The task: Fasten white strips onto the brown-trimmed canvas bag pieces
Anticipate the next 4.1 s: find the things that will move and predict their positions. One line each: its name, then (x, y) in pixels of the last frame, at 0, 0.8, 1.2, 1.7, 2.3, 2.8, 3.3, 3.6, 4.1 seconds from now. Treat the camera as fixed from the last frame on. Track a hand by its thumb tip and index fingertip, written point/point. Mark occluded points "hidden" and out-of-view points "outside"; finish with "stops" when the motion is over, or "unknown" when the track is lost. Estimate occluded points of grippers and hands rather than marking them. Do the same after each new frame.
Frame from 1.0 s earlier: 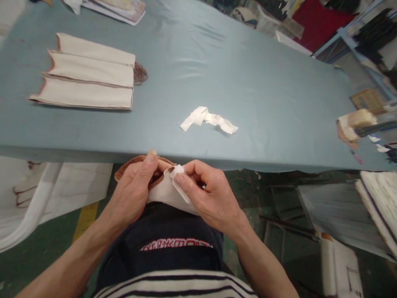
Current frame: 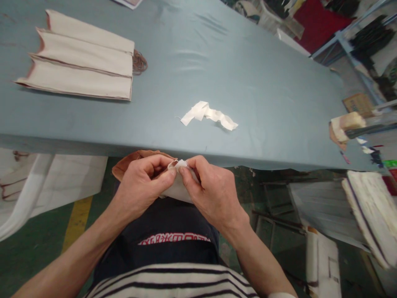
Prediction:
brown-trimmed canvas bag piece: (169, 189) (171, 184) (169, 180) (168, 182) (168, 182) (169, 182) (171, 182) stops
white fabric strip: (181, 166) (182, 160) (189, 171) (185, 168) (185, 165) (182, 165) stops
left hand: (178, 171)/(175, 176) (178, 164)/(177, 172) (177, 160)/(181, 169) (179, 162)/(182, 174) (176, 160)/(177, 178) (173, 162)/(175, 175) (170, 165)/(172, 171) (172, 165)/(172, 171) (181, 163)/(177, 164)
right hand: (181, 167)/(183, 173) (184, 159)/(181, 168) (194, 177)/(186, 183) (185, 164)/(180, 171) (183, 162)/(183, 166) (182, 162)/(182, 167) (180, 164)/(179, 165) (179, 164)/(180, 168) (181, 162)/(182, 165)

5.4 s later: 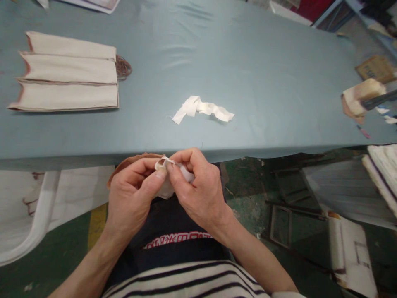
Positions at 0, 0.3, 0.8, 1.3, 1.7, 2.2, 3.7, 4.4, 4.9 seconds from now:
brown-trimmed canvas bag piece: (164, 190) (166, 190) (161, 195) (161, 199) (147, 173) (138, 164) (99, 223) (111, 220) (120, 220)
white fabric strip: (164, 165) (167, 167) (163, 176) (162, 182) (171, 196) (173, 209) (121, 242) (138, 230) (141, 221)
right hand: (167, 164)/(170, 166) (166, 167)/(169, 169) (166, 169)/(163, 178) (163, 171)/(165, 180) (157, 180)/(166, 174) (161, 170)/(159, 170) (124, 200)/(148, 204) (137, 186)/(147, 190) (134, 180)/(148, 186)

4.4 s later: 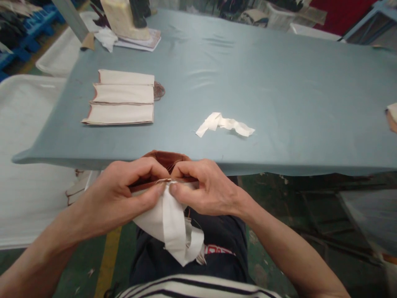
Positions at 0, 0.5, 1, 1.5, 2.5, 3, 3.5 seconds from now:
brown-trimmed canvas bag piece: (155, 214) (159, 215) (161, 213) (157, 221) (167, 222) (184, 186) (184, 200)
white fabric strip: (174, 225) (175, 218) (174, 225) (173, 240) (179, 241) (184, 241) (195, 237)
left hand: (163, 185)/(167, 191) (162, 178)/(173, 182) (157, 188)/(170, 190) unknown
right hand: (174, 188)/(181, 193) (171, 183)/(180, 190) (173, 178)/(183, 197) (185, 197)/(180, 203) (196, 198)/(188, 200) (194, 202)/(191, 208) (193, 201)/(201, 203)

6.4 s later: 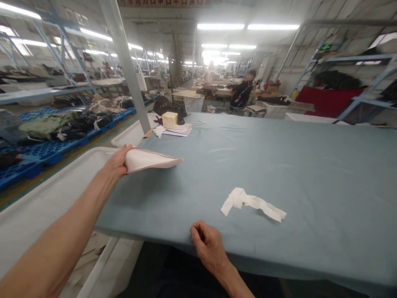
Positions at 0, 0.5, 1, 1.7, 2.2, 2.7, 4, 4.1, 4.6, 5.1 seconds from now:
brown-trimmed canvas bag piece: (149, 160) (160, 192) (236, 253) (246, 297) outside outside (214, 284) (217, 285) (225, 290) (219, 282)
left hand: (133, 140)/(136, 142) (163, 172)/(152, 180) (228, 267)/(211, 269) outside outside outside (220, 274)/outside (218, 265)/(215, 289) (218, 247)/(216, 269) (223, 219)/(218, 227)
right hand: (191, 228)/(192, 239) (193, 236)/(204, 212) (317, 289)/(290, 292) outside outside outside outside (223, 291)/outside (227, 220)/(231, 209) (234, 212)/(235, 221)

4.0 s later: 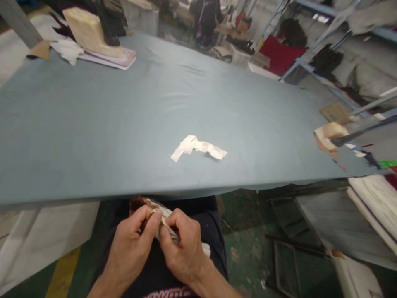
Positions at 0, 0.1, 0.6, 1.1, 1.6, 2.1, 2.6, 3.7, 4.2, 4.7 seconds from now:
brown-trimmed canvas bag piece: (160, 217) (163, 215) (170, 211) (168, 202) (180, 201) (178, 203) (181, 203) (177, 222) (220, 237) (188, 243)
white fabric strip: (181, 149) (181, 149) (181, 149) (184, 150) (206, 137) (219, 115) (224, 115) (234, 128) (212, 175) (170, 200)
bunch of white fabric strips: (202, 147) (202, 147) (202, 147) (202, 147) (198, 154) (210, 139) (207, 147) (179, 137) stops
left hand: (159, 211)/(156, 229) (159, 205)/(157, 222) (160, 191)/(159, 208) (168, 165)/(165, 174) (189, 154)/(184, 156) (200, 151)/(191, 145) (192, 148)/(189, 146) (200, 180)/(196, 187) (213, 174)/(215, 160) (172, 179)/(173, 197)
right hand: (163, 226)/(166, 235) (163, 221)/(164, 231) (175, 167)/(180, 156) (181, 158)/(182, 166) (212, 123)/(217, 143) (231, 88)/(230, 112) (240, 83)/(238, 111) (248, 98)/(243, 113) (252, 175)/(233, 187) (224, 185)/(201, 204)

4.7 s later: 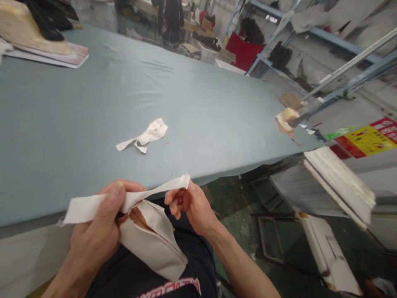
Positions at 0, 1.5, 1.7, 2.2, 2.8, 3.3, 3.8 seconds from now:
brown-trimmed canvas bag piece: (152, 238) hidden (132, 274) (137, 255) (135, 259) (141, 264) (142, 272)
white fabric strip: (127, 200) (169, 232) (149, 245) (129, 210) (120, 209) (135, 235) (122, 261)
right hand: (184, 175)/(169, 199) (196, 192)/(200, 207) (173, 203)/(174, 204) (158, 200)/(153, 196) (139, 211)/(138, 197) (128, 205)/(133, 235) (110, 270)/(136, 259)

